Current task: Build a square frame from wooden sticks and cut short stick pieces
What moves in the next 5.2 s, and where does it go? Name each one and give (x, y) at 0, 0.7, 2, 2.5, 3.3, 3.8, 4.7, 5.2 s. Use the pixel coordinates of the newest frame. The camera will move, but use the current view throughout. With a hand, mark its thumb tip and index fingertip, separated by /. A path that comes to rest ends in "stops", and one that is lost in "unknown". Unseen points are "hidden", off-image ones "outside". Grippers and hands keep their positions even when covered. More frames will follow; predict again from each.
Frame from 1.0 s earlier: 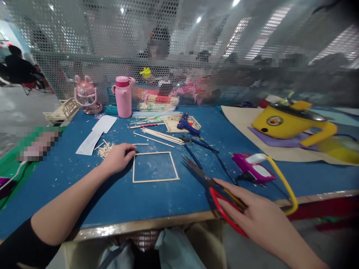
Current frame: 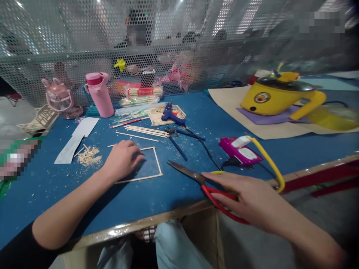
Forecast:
scissors with red and yellow handles: (203, 181) (196, 197) (185, 163) (187, 164) (189, 167) stops
square wooden stick frame: (138, 164) (138, 162) (136, 162) (136, 162) (131, 152) (136, 161) stops
left hand: (143, 157)/(140, 155) (150, 174)/(147, 177) (114, 151)/(117, 151) (117, 152)/(118, 154) (113, 147)/(112, 149) (118, 176)/(119, 166) (118, 181)/(114, 148) (120, 180)/(121, 156)
right hand: (214, 189)/(200, 175) (211, 206)/(194, 190) (188, 167)/(185, 159) (185, 165)/(188, 156) (154, 144)/(153, 145) (175, 162)/(161, 153) (159, 172)/(149, 145) (157, 170)/(148, 148)

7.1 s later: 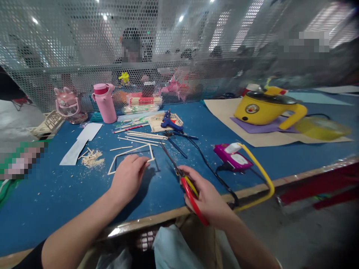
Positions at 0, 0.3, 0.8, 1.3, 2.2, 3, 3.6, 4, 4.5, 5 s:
scissors with red and yellow handles: (181, 175) (174, 174) (167, 172) (166, 169) (166, 171) (186, 157) (166, 161) (163, 161) (162, 162) (162, 165)
square wooden stick frame: (131, 159) (131, 159) (131, 158) (130, 158) (131, 157) (137, 167) (137, 168) (136, 170) stops
left hand: (148, 164)/(150, 161) (146, 163)/(149, 164) (145, 164)/(149, 163) (144, 164)/(149, 163) (144, 164)/(149, 161) (148, 150)/(148, 152) (143, 146)/(147, 147) (143, 147)/(148, 148) (145, 148)/(149, 150) (148, 148)/(151, 149)
right hand: (182, 192)/(176, 170) (167, 186)/(168, 170) (160, 183)/(160, 166) (159, 181)/(158, 164) (157, 178)/(157, 166) (177, 157)/(179, 155) (155, 172)/(159, 155) (151, 173)/(155, 156) (150, 173)/(154, 159) (152, 167)/(154, 164)

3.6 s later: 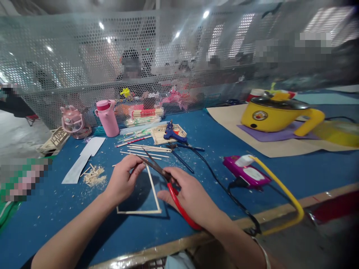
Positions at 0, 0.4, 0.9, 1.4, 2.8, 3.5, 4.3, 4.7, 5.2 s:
scissors with red and yellow handles: (169, 179) (165, 179) (165, 180) (165, 184) (189, 183) (192, 171) stops
square wooden stick frame: (138, 188) (137, 191) (138, 191) (140, 191) (134, 195) stops
left hand: (144, 163)/(148, 164) (144, 165)/(149, 165) (146, 166)/(150, 167) (149, 166)/(152, 166) (133, 165)/(137, 162) (115, 180)/(116, 179) (116, 181)/(117, 185) (118, 179)/(119, 179) (150, 172)/(153, 174)
right hand: (158, 192)/(161, 172) (153, 194)/(157, 174) (152, 194)/(156, 176) (154, 188)/(156, 183) (189, 186)/(189, 181) (166, 171)/(164, 168) (152, 175)/(151, 176) (157, 171)/(156, 173) (157, 171)/(156, 176)

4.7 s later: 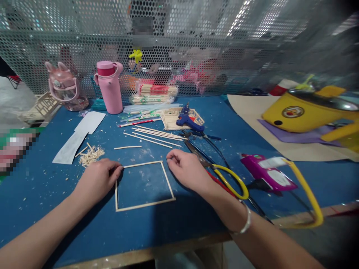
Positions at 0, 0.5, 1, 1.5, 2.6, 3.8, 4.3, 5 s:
short wooden stick piece: (135, 146) (135, 146) (135, 146) (135, 146) (135, 146) (135, 146) (133, 145) (144, 147)
left hand: (121, 166)/(121, 165) (159, 162)/(161, 163) (157, 159)/(160, 159) (157, 163)/(160, 169) (121, 188)/(120, 184) (109, 151)/(114, 145) (113, 146)/(118, 147) (133, 151)/(132, 148)
right hand: (169, 161)/(165, 163) (169, 162)/(167, 167) (161, 168)/(166, 177) (160, 169)/(165, 177) (170, 194)/(169, 197) (164, 151)/(165, 154) (133, 146)/(134, 148) (144, 150)/(140, 147)

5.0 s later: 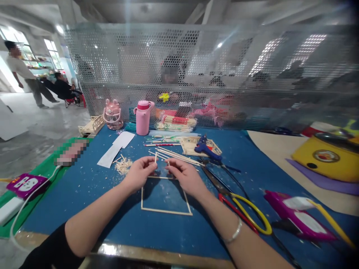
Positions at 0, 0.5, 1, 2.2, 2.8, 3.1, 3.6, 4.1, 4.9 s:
short wooden stick piece: (156, 158) (163, 169) (166, 175) (155, 165) (155, 166) (158, 170) (161, 173) stops
short wooden stick piece: (168, 164) (166, 177) (168, 176) (156, 165) (157, 166) (160, 170) (162, 173) (163, 174) (165, 175)
long wooden stick: hidden hidden hidden (178, 156) (196, 139) (168, 152) (169, 155) (169, 154) (174, 153)
left hand: (162, 164)/(159, 163) (168, 173)/(166, 177) (171, 180)/(168, 184) (158, 169)/(160, 169) (161, 170)/(161, 171) (164, 174)/(164, 177) (165, 178)/(167, 180) (165, 179)/(168, 182) (169, 181)/(167, 186)
right hand: (168, 167)/(164, 163) (168, 173)/(164, 174) (167, 172)/(165, 171) (180, 167)/(178, 167) (190, 152)/(188, 148) (166, 168)/(166, 171) (164, 170)/(166, 172) (163, 171)/(161, 171) (160, 174)/(162, 178)

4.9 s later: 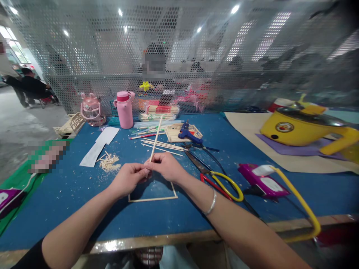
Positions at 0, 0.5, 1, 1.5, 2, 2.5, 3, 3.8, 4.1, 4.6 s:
blue-handled cutting pliers: (196, 151) (196, 151) (196, 151) (196, 151) (203, 142) (169, 145) (186, 139) (167, 169) stops
short wooden stick piece: (147, 164) (145, 163) (143, 161) (143, 161) (143, 161) (152, 173) (145, 162) (147, 166) (148, 166) (149, 169)
short wooden stick piece: (149, 164) (147, 163) (144, 161) (145, 162) (145, 161) (154, 173) (146, 162) (149, 166) (150, 166) (150, 169)
long wooden stick: (155, 142) (149, 144) (146, 142) (147, 140) (146, 138) (160, 143) (147, 136) (155, 144) stops
left hand: (153, 169)/(152, 175) (150, 167)/(152, 169) (150, 163)/(150, 166) (151, 164)/(150, 167) (152, 162)/(152, 166) (160, 177)/(165, 179) (154, 165)/(156, 169) (155, 170)/(155, 171) (155, 170)/(156, 171) (157, 171)/(156, 176)
right hand: (143, 165)/(146, 168) (160, 142)/(157, 147) (209, 169)/(209, 172) (207, 167)/(203, 168) (207, 142)/(210, 146) (168, 170)/(165, 159) (180, 164)/(170, 141) (189, 183)/(161, 168) (189, 182)/(162, 167) (175, 179)/(167, 177)

